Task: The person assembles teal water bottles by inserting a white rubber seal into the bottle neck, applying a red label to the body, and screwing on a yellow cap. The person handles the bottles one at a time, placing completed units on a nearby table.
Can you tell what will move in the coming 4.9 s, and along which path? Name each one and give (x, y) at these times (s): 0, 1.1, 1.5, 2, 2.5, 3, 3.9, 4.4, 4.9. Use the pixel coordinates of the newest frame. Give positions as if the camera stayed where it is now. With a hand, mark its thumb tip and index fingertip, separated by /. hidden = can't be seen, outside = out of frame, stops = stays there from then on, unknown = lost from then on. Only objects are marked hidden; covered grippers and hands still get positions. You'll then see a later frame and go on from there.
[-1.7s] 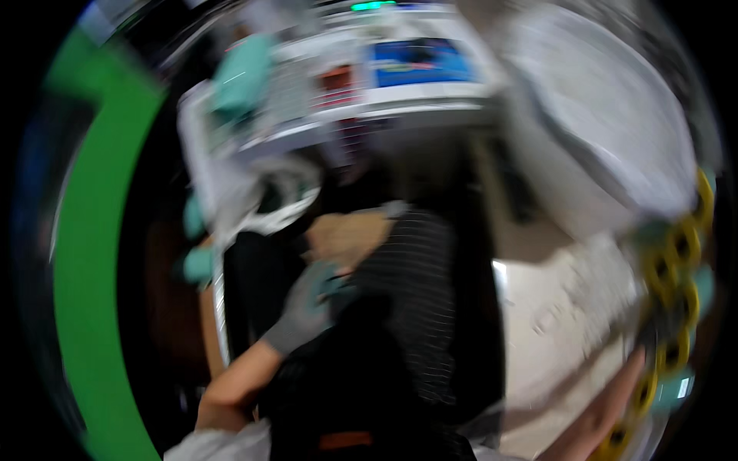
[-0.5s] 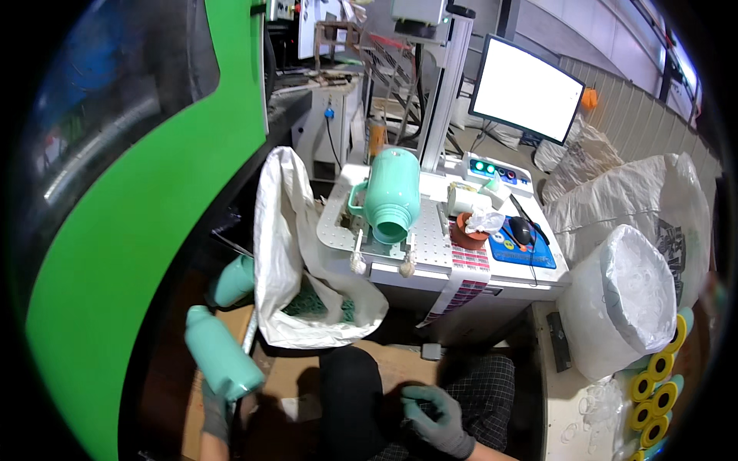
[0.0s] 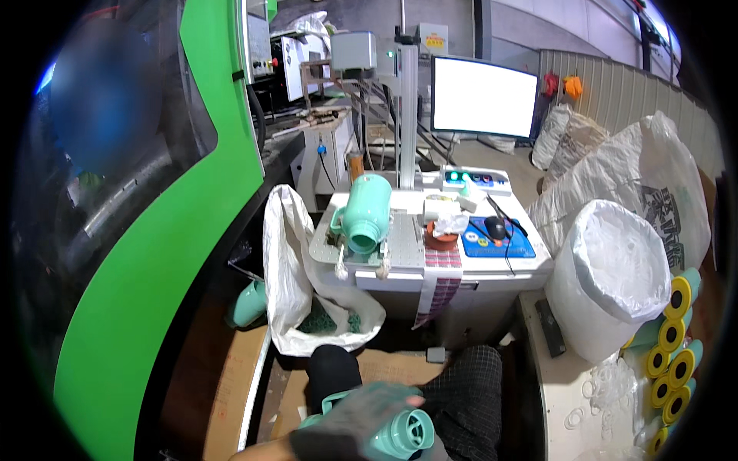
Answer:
teal bottle with handle: (390, 431) (356, 421) (345, 418) (355, 415) (369, 407) (453, 419) (446, 398) (431, 398) (424, 413)
white rubber seal ring: hidden hidden hidden hidden hidden (578, 417) (453, 389) (427, 397) (418, 426)
small teal plastic sprue: (413, 430) (400, 358) (396, 334) (374, 299) hidden hidden hidden hidden hidden
left hand: (402, 455)/(417, 397) outside/(451, 430) outside/(408, 438) outside/(400, 435) (375, 427)/(370, 390) (424, 441)/(454, 405) (436, 431)/(447, 404) (415, 416)/(434, 390) (419, 398)/(425, 393)
right hand: (391, 458)/(397, 415) outside (390, 339)/(403, 314) (348, 299)/(362, 295) (419, 347)/(414, 354) (593, 416)/(593, 417) (442, 427)/(454, 406) (401, 441)/(422, 415) (412, 436)/(430, 426)

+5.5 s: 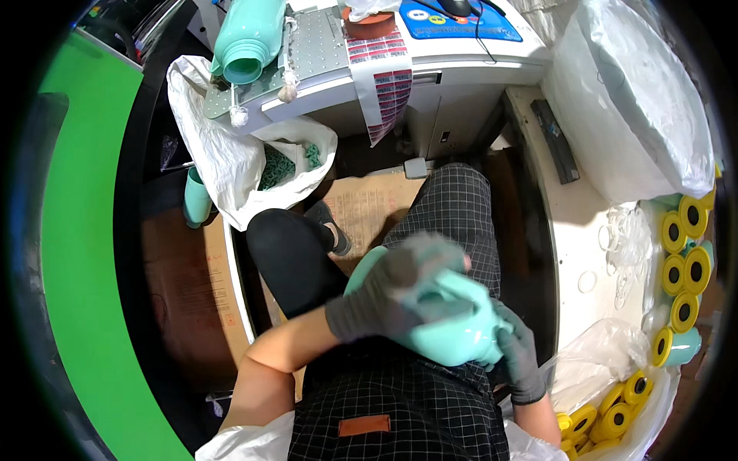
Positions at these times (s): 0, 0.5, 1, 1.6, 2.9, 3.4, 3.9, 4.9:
teal bottle with handle: (250, 37) (250, 37) (250, 37) (250, 37) (285, 299) (300, 302) (332, 290) (381, 237)
teal bottle with handle: (432, 313) (516, 213) (506, 220) (498, 238) (287, 25) (256, 30) (232, 41) (249, 30)
small red barcode label: hidden hidden hidden (461, 202) hidden hidden hidden (406, 258)
left hand: (450, 284)/(453, 250) (380, 148)/(363, 132) (370, 161)/(356, 146) (446, 201)/(446, 194) (333, 298)/(293, 246) (337, 286)/(308, 243) (320, 283)/(302, 235) (280, 215)/(295, 200)
right hand: (498, 335)/(496, 300) (524, 296)/(565, 264) (508, 301)/(553, 269) (493, 316)/(542, 283) (301, 81)/(302, 23) (251, 85)/(236, 47) (247, 116)/(248, 76) (599, 315)/(606, 297)

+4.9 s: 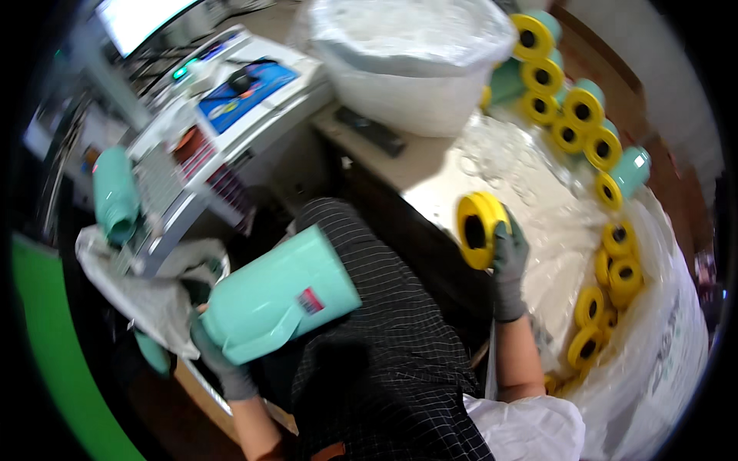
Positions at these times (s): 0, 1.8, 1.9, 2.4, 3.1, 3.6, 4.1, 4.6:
teal bottle with handle: (280, 297) (650, 118) (653, 121) (640, 107) (526, 162) stops
teal bottle with handle: hidden hidden hidden hidden (152, 385) (173, 386) (187, 382) (251, 351)
yellow cap with black center: (482, 229) (629, 162) (635, 160) (627, 129) (632, 150) stops
left hand: (201, 322)/(206, 306) (305, 305)/(293, 262) (309, 300)/(299, 260) (306, 300)/(293, 274) (238, 317)/(210, 307) (197, 371)/(193, 368) (179, 426)/(176, 412) (342, 351)/(290, 298)
right hand: (496, 227)/(495, 209) (646, 170)/(641, 157) (651, 165)/(645, 155) (644, 141)/(636, 139) (519, 170)/(517, 164) (333, 288)/(326, 278) (262, 361)/(237, 297) (339, 352)/(315, 298)

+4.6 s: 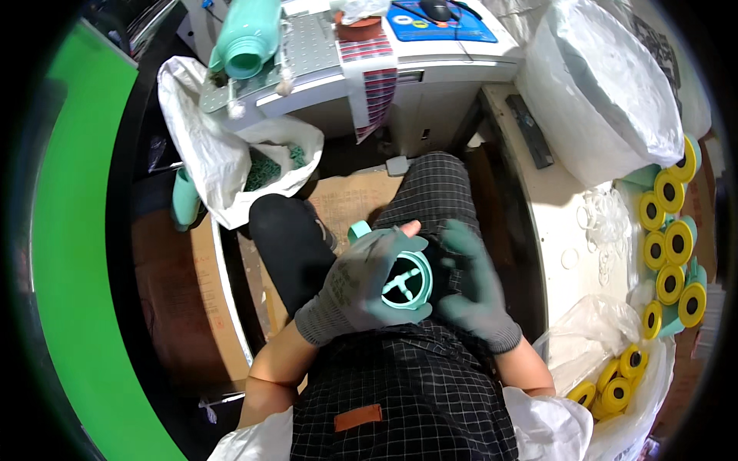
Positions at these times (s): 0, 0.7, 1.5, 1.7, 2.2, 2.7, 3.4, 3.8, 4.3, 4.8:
teal bottle with handle: (394, 277) (359, 259) (322, 260) (317, 257) (309, 255) (396, 255) (457, 262) (408, 261) (401, 255) (396, 279)
white rubber seal ring: (570, 258) (570, 258) (570, 258) (570, 258) (570, 258) (570, 258) (466, 220) (401, 232) (402, 244) (393, 294)
small teal plastic sprue: (401, 282) (435, 295) (292, 138) hidden hidden hidden hidden hidden hidden hidden
left hand: (422, 312)/(420, 236) (414, 289)/(400, 217) (418, 312)/(403, 248) (408, 311)/(391, 250) (405, 313)/(382, 253) (384, 268)/(387, 217) (429, 286)/(434, 210) (408, 288)/(397, 256) (396, 280)/(395, 256) (378, 271)/(386, 252)
right hand: (427, 312)/(436, 249) (446, 296)/(452, 283) (280, 129)/(292, 131) (285, 115)/(291, 123) (283, 117)/(285, 130) (505, 224)/(504, 223) (475, 246)/(480, 230) (403, 302)/(413, 266) (396, 309)/(403, 283) (391, 310)/(404, 293)

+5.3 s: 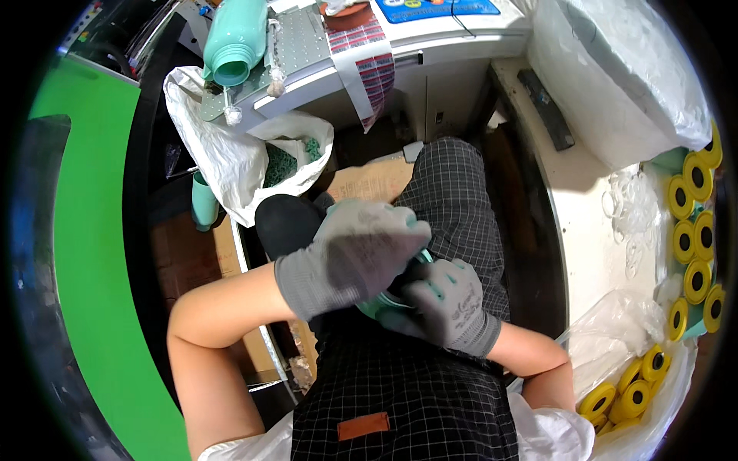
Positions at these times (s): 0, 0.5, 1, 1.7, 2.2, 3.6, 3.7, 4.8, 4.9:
teal bottle with handle: (236, 39) (236, 39) (236, 39) (236, 39) (236, 39) (332, 273) (332, 270) (344, 276) (339, 266)
teal bottle with handle: (390, 288) (439, 287) (512, 197) (495, 216) (489, 220) (222, 40) (220, 40) (232, 30) (230, 36)
small red barcode label: hidden hidden hidden (432, 184) (454, 188) hidden hidden hidden hidden
strip of red labels: (364, 69) (364, 69) (376, 82) (369, 80) stops
left hand: (406, 265)/(415, 238) (426, 219)/(424, 198) (383, 155)/(364, 137) (415, 191)/(415, 184) (446, 189)/(435, 188) (349, 272)/(313, 225) (348, 272)/(313, 225) (353, 282)/(309, 231) (330, 275)/(302, 220)
right hand: (394, 319)/(413, 300) (513, 302)/(512, 268) (526, 276)/(576, 242) (493, 296)/(547, 257) (484, 297)/(540, 262) (245, 78)/(216, 56) (241, 75)/(213, 58) (232, 101)/(230, 77) (242, 148)/(212, 121)

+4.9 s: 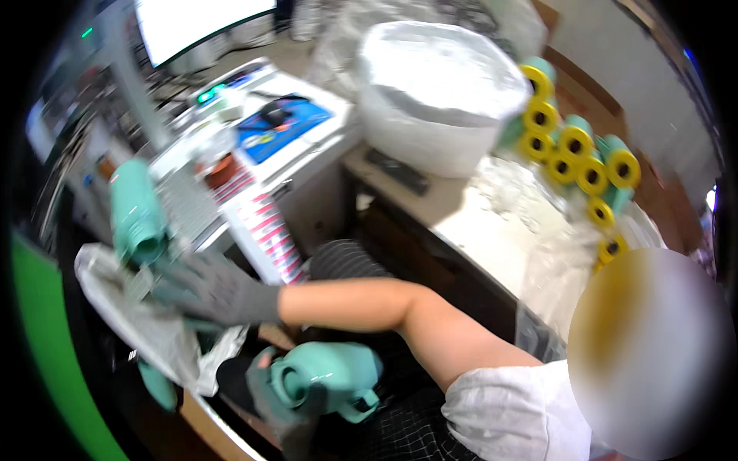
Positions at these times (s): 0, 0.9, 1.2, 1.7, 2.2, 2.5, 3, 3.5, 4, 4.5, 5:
teal bottle with handle: (326, 376) (311, 334) (361, 318) (378, 318) (417, 296) (407, 308) (440, 286) (622, 106) (565, 87) hidden hidden
yellow cap with black center: hidden (569, 276) (432, 250) (445, 275) (473, 253) (471, 279) (469, 249) (633, 140) (569, 102) hidden hidden
small red barcode label: hidden (329, 329) (361, 303) (394, 300) (454, 292) (401, 281) (468, 281) (619, 112) hidden hidden hidden
left hand: (325, 384)/(275, 355) (217, 345)/(227, 329) (273, 344)/(285, 328) (293, 353)/(290, 340) (295, 327)/(301, 319) (306, 324)/(319, 308) (349, 326)/(322, 293) (358, 311)/(347, 295) (362, 332)/(357, 317) (219, 392)/(207, 399) (178, 352)/(170, 343)
right hand: (193, 312)/(161, 292) (571, 270)/(576, 264) (437, 282)/(441, 238) (461, 302)/(447, 265) (492, 261)/(468, 252) (472, 315)/(475, 277) (483, 251)/(466, 251) (626, 120)/(638, 141) (556, 89)/(584, 101) (395, 303)/(390, 273) (362, 355)/(353, 346)

